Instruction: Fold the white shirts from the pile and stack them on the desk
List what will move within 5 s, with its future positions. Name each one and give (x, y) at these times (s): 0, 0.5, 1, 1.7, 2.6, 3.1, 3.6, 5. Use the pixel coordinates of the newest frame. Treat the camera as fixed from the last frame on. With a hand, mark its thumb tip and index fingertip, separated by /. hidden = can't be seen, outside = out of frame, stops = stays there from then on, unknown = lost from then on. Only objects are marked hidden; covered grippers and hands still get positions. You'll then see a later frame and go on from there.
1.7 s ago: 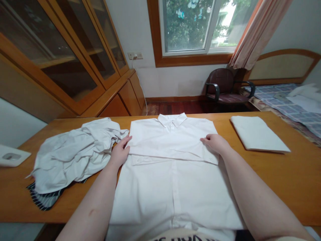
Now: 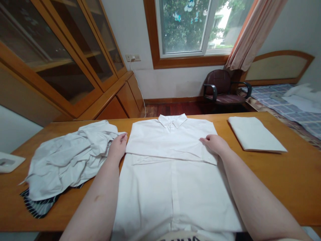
left hand: (126, 137)/(127, 134) (143, 146)/(140, 135) (142, 145)/(141, 137) (143, 143)/(139, 135) (149, 131)/(139, 126) (142, 130)/(131, 127) (154, 132)/(156, 129) (145, 135)/(142, 134)
right hand: (200, 138)/(206, 144) (224, 126)/(218, 132) (216, 127)/(214, 132) (198, 140)/(202, 143) (198, 140)/(201, 143) (198, 139)/(204, 143) (191, 142)/(192, 136) (195, 139)/(201, 131)

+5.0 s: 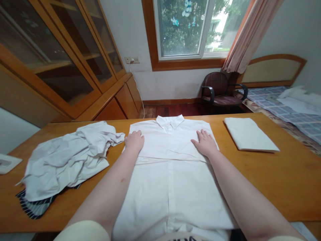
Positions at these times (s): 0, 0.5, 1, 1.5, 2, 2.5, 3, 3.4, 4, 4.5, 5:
white collared shirt: (171, 170) (171, 170) (170, 167) (170, 167) (171, 169) (170, 178) (172, 171) (173, 166) stops
left hand: (143, 136)/(140, 135) (165, 129)/(160, 123) (162, 122)/(157, 115) (161, 120)/(163, 119) (160, 130)/(165, 126) (164, 161)/(165, 146) (169, 146)/(168, 134) (168, 138)/(166, 129) (163, 136)/(167, 130) (160, 136)/(162, 136) (158, 139)/(159, 140)
right hand: (192, 140)/(198, 132) (192, 139)/(198, 131) (192, 140)/(198, 131) (192, 139)/(198, 131) (195, 137)/(194, 141) (193, 146)/(191, 144) (196, 136)/(194, 133) (191, 139)/(192, 132) (206, 126)/(205, 124) (208, 125)/(209, 120) (210, 127)/(212, 125)

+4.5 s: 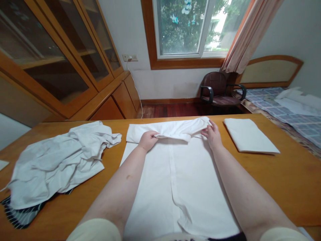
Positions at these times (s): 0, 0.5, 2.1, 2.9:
right hand: (208, 126)/(208, 121) (210, 128)/(212, 125) (213, 125)/(212, 125) (216, 129)/(214, 126)

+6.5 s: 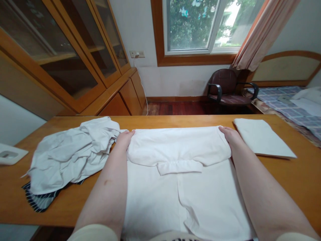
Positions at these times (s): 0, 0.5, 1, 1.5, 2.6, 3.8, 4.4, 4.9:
left hand: (135, 131)/(132, 135) (134, 133)/(133, 131) (134, 134)/(135, 130) (129, 129)/(130, 128) (135, 139)/(136, 126) (137, 137)/(134, 139) (137, 137)/(134, 137) (135, 144)/(135, 142)
right hand: (219, 128)/(218, 129) (220, 127)/(219, 129) (222, 130)/(224, 126) (226, 125)/(224, 127) (217, 129)/(218, 132) (219, 128)/(220, 132) (218, 130)/(219, 132) (221, 141)/(223, 145)

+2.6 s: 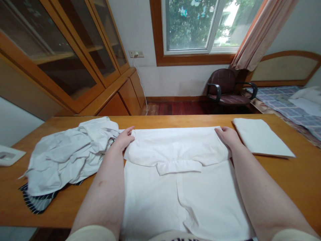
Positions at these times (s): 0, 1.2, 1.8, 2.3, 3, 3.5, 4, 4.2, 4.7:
white collared shirt: (180, 177) (179, 176) (178, 176) (178, 181) (179, 177) (180, 160) stops
left hand: (134, 139)/(135, 127) (136, 138)/(133, 139) (136, 137)/(133, 137) (133, 145)/(134, 142) (155, 147)/(153, 135) (157, 134)/(155, 125) (168, 155)/(176, 147) (165, 154)/(176, 147) (186, 181)/(192, 178)
right hand: (215, 129)/(217, 132) (218, 128)/(219, 132) (217, 130)/(218, 132) (220, 141)/(222, 145) (199, 145)/(201, 134) (200, 134)/(199, 127) (196, 151)/(189, 145) (197, 152)/(193, 151) (192, 151)/(194, 153)

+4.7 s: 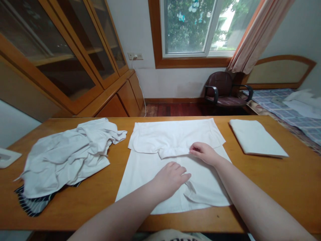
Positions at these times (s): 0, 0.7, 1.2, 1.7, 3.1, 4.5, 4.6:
left hand: (185, 181)/(190, 178) (181, 167)/(185, 160) (172, 135)/(171, 126) (154, 128)/(147, 122) (137, 122)/(137, 123) stops
right hand: (190, 152)/(192, 154) (191, 144)/(190, 144) (173, 134)/(173, 125) (197, 127)/(202, 120) (211, 119)/(212, 117) (214, 120)/(214, 120) (214, 120)/(214, 120)

